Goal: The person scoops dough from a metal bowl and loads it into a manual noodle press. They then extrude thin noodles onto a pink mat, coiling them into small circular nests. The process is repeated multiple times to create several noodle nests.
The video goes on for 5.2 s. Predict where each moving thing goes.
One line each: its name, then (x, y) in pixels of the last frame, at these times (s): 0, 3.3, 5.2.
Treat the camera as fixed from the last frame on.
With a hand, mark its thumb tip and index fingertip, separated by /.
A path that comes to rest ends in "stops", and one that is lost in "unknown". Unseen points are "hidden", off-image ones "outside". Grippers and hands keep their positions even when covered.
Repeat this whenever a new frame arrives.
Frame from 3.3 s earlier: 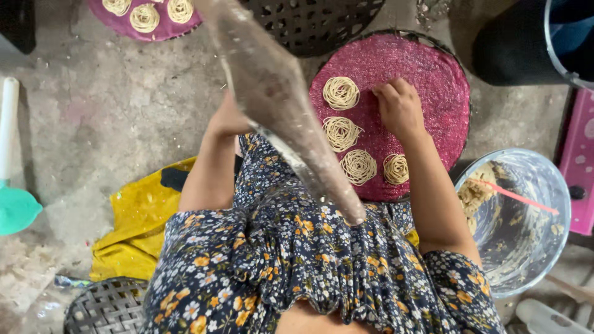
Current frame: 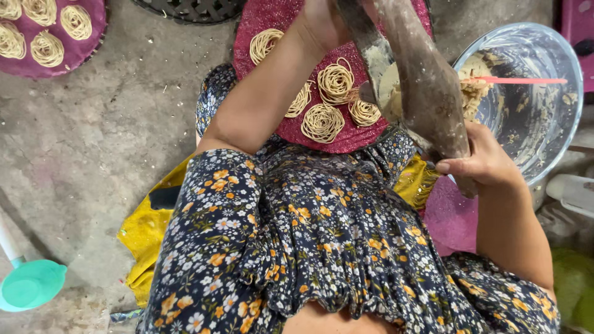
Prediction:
wooden noodle press: (422, 83) (379, 34) outside
right hand: (443, 167)/(429, 134) (414, 104)/(411, 78) outside/(394, 5)

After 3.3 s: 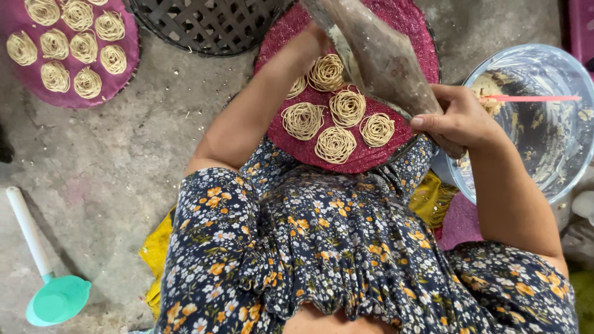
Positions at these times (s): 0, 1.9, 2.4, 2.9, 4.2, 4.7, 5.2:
wooden noodle press: (381, 60) outside outside (343, 19) (382, 43) (205, 94) (191, 107)
right hand: (416, 122)/(412, 98) (397, 23)/(392, 36) (380, 31)/(379, 12) (385, 64)/(381, 59) (396, 67)/(383, 69) (363, 83)/(361, 81) (360, 93)/(353, 88)

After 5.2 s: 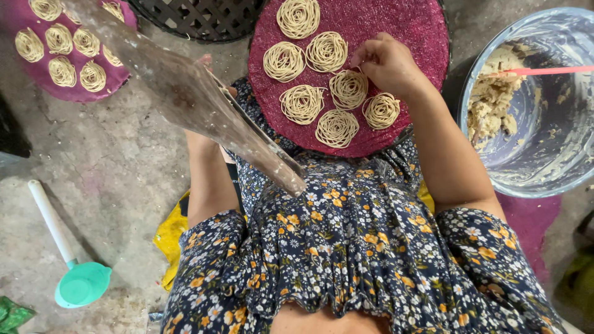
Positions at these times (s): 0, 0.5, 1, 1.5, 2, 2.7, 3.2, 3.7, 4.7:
wooden noodle press: (186, 93) (190, 95) (195, 97) (201, 98) (204, 99) (411, 59) (462, 126) (400, 98) (274, 25)
round tray with dark pink mat: (348, 61) (348, 61) (348, 61) (348, 61) (341, 55) (322, 49) stops
metal spoon: hidden hidden (470, 133) (470, 133) (470, 133) (470, 133) (470, 133) (470, 133) (466, 172)
left hand: (210, 82)/(205, 59) (220, 82)/(218, 58) (221, 85)/(222, 60) (224, 83)/(226, 58) (229, 84)/(234, 57) (382, 66)/(375, 53) (413, 108)/(406, 100) (412, 116)/(438, 93) (140, 50)/(143, 0)
right hand: (365, 70)/(357, 65) (389, 101)/(379, 95) (379, 103)/(368, 99) (425, 78)/(428, 65) (417, 101)/(412, 101) (454, 60)/(472, 11) (509, 112)/(581, 78) outside (481, 186)/(475, 178)

